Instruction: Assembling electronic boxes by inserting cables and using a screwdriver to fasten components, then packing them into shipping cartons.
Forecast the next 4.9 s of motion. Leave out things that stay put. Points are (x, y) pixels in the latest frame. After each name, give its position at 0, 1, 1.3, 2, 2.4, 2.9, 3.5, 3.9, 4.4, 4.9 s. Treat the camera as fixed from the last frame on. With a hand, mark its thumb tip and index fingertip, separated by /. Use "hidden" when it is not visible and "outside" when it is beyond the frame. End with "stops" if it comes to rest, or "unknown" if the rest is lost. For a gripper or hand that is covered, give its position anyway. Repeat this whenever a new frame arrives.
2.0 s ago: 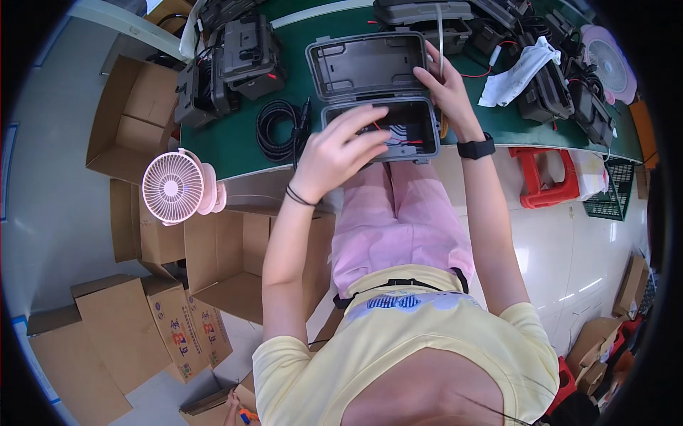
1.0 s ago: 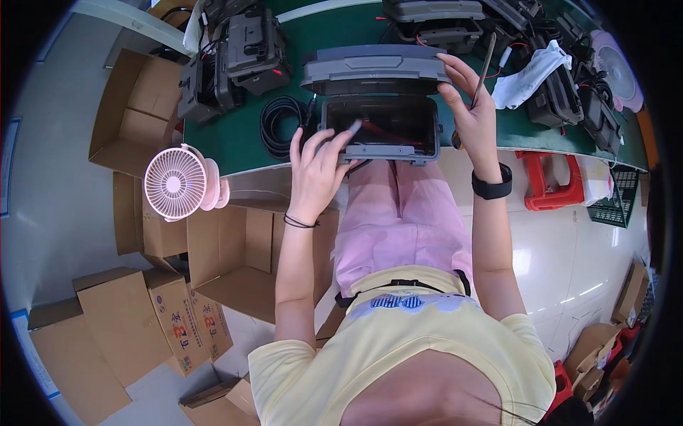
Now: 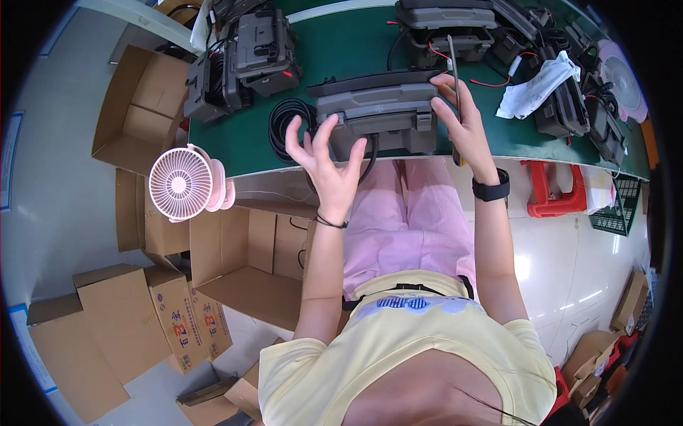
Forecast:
gray plastic battery box with hinged lid: (376, 115) (378, 116) (376, 104) (369, 99) (376, 101) (382, 100) (382, 104) stops
orange-handled screwdriver: (457, 101) (463, 128) (443, 124) (417, 120) (421, 122) (433, 164) (428, 162) (410, 183) (424, 171) (417, 183)
left hand: (367, 143)/(331, 115) (362, 143)/(336, 139) (360, 128)/(334, 119) (346, 123)/(335, 101) (370, 108)/(351, 62) (384, 95)/(372, 66) (344, 106)/(343, 87) (345, 111)/(339, 91) (342, 118)/(337, 98) (348, 119)/(346, 99)
right hand: (434, 99)/(433, 80) (418, 128)/(421, 111) (416, 101)/(425, 96) (402, 98)/(410, 81) (408, 102)/(409, 86) (435, 157)/(438, 156) (423, 160)/(422, 153) (412, 170)/(400, 179) (421, 168)/(416, 163) (416, 173)/(403, 186)

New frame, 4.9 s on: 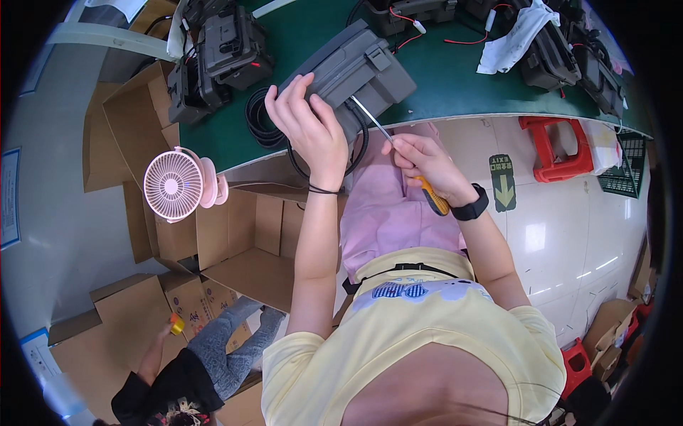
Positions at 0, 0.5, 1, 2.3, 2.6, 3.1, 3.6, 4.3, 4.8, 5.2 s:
gray plastic battery box with hinged lid: (351, 78) (349, 77) (346, 77) (337, 106) (382, 89) (393, 74) (392, 76) (388, 81) (386, 83) (361, 90)
orange-handled screwdriver: (400, 151) (383, 160) (374, 164) (374, 189) (482, 129) (463, 98) (456, 104) (467, 95) (476, 89) (441, 92)
coiled black cable with plug: (271, 117) (271, 117) (271, 117) (271, 117) (271, 117) (271, 113) (351, 62) (353, 66) (354, 70) (328, 161)
left hand: (315, 96)/(309, 77) (309, 91)/(302, 73) (305, 95)/(300, 79) (282, 140)/(289, 126) (374, 124)/(381, 119) (304, 108)/(284, 102) (380, 108)/(379, 89) (389, 107)/(390, 92) (375, 114)/(368, 89) (310, 155)/(318, 146)
right hand: (397, 141)/(386, 156) (379, 150)/(367, 162) (371, 155)/(360, 164) (374, 194)/(375, 205) (466, 125)/(470, 101) (428, 91)/(454, 63) (414, 109)/(442, 62) (402, 108)/(412, 106) (448, 45)/(442, 49) (407, 92)/(404, 67)

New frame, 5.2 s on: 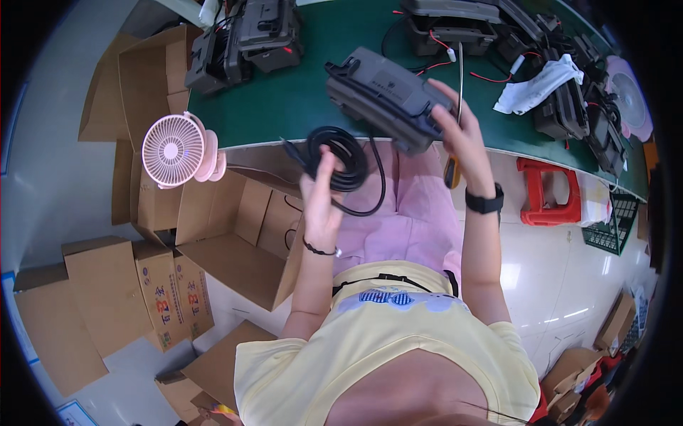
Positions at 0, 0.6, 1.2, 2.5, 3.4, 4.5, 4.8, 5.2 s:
gray plastic battery box with hinged lid: (388, 99) (318, 188) (277, 242) (318, 215) (324, 209) (296, 215) (296, 215) hidden
orange-handled screwdriver: (459, 119) (407, 145) (356, 171) (407, 83) (398, 74) (311, 112) (373, 123) (424, 135)
coiled black cable with plug: (335, 160) hidden hidden (289, 208) (298, 202) (255, 196) hidden hidden
gray plastic battery box with hinged lid: (271, 32) (271, 32) (271, 32) (271, 32) (271, 32) (271, 32) (270, 27) (306, 41)
left hand: (319, 151)/(328, 144) (297, 235)/(314, 194) (275, 284)/(276, 258) (299, 215)/(294, 207) (308, 202)/(306, 197) (278, 222)/(281, 212) (273, 76)/(252, 60) (332, 99)/(318, 77)
right hand: (429, 112)/(429, 88) (354, 243)/(345, 226) (336, 151)/(326, 154) (392, 46)/(391, 64) (381, 38)/(382, 60) (300, 95)/(295, 124) (364, 104)/(347, 132) (408, 117)/(394, 109)

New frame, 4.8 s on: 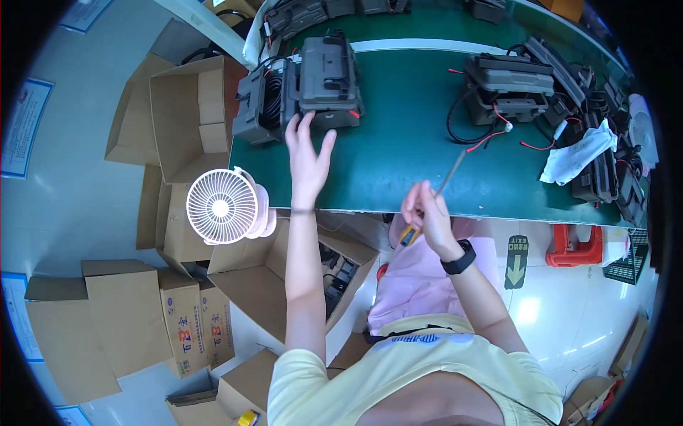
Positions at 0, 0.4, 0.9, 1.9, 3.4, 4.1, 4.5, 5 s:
orange-handled screwdriver: (435, 198) (479, 210) (486, 192) (493, 203) (501, 162) (526, 161) stops
gray plastic battery box with hinged lid: (330, 81) (377, 107) (448, 158) (431, 169) (439, 174) (444, 185) stops
coiled black cable with plug: hidden hidden hidden (350, 159) (368, 181) stops
left hand: (331, 135)/(309, 114) (395, 169)/(383, 146) (406, 151)/(411, 119) (349, 181)/(365, 152) (411, 204)/(421, 178) (397, 234)/(407, 222) (412, 234)/(430, 224) (408, 232)/(410, 218)
right hand: (428, 179)/(408, 205) (467, 193)/(453, 182) (471, 185)/(488, 154) (479, 190)/(478, 164) (484, 148)/(484, 134) (489, 163)/(506, 118) (508, 151)/(505, 128) (509, 152)/(505, 128)

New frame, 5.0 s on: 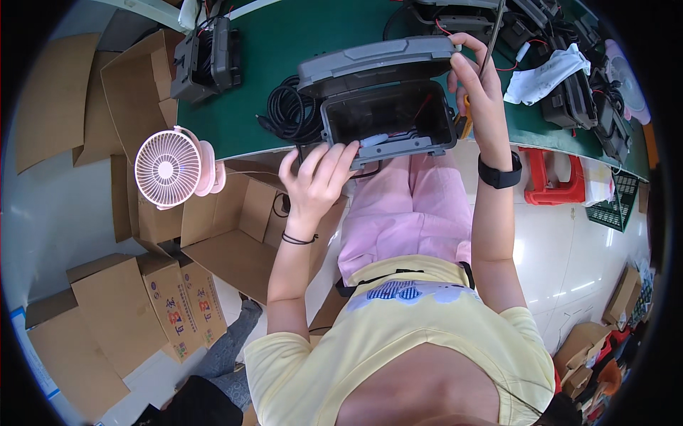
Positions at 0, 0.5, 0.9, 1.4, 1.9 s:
orange-handled screwdriver: (481, 72) (476, 78) (469, 66) (476, 85) (472, 101)
left hand: (357, 162)/(354, 145) (358, 149)/(341, 121) (356, 124)/(322, 99) (361, 136)/(333, 118) (360, 133)/(326, 95)
right hand: (453, 57)/(448, 38) (452, 63)/(440, 39) (441, 45)/(442, 34) (446, 77)/(438, 53) (446, 99)/(443, 70)

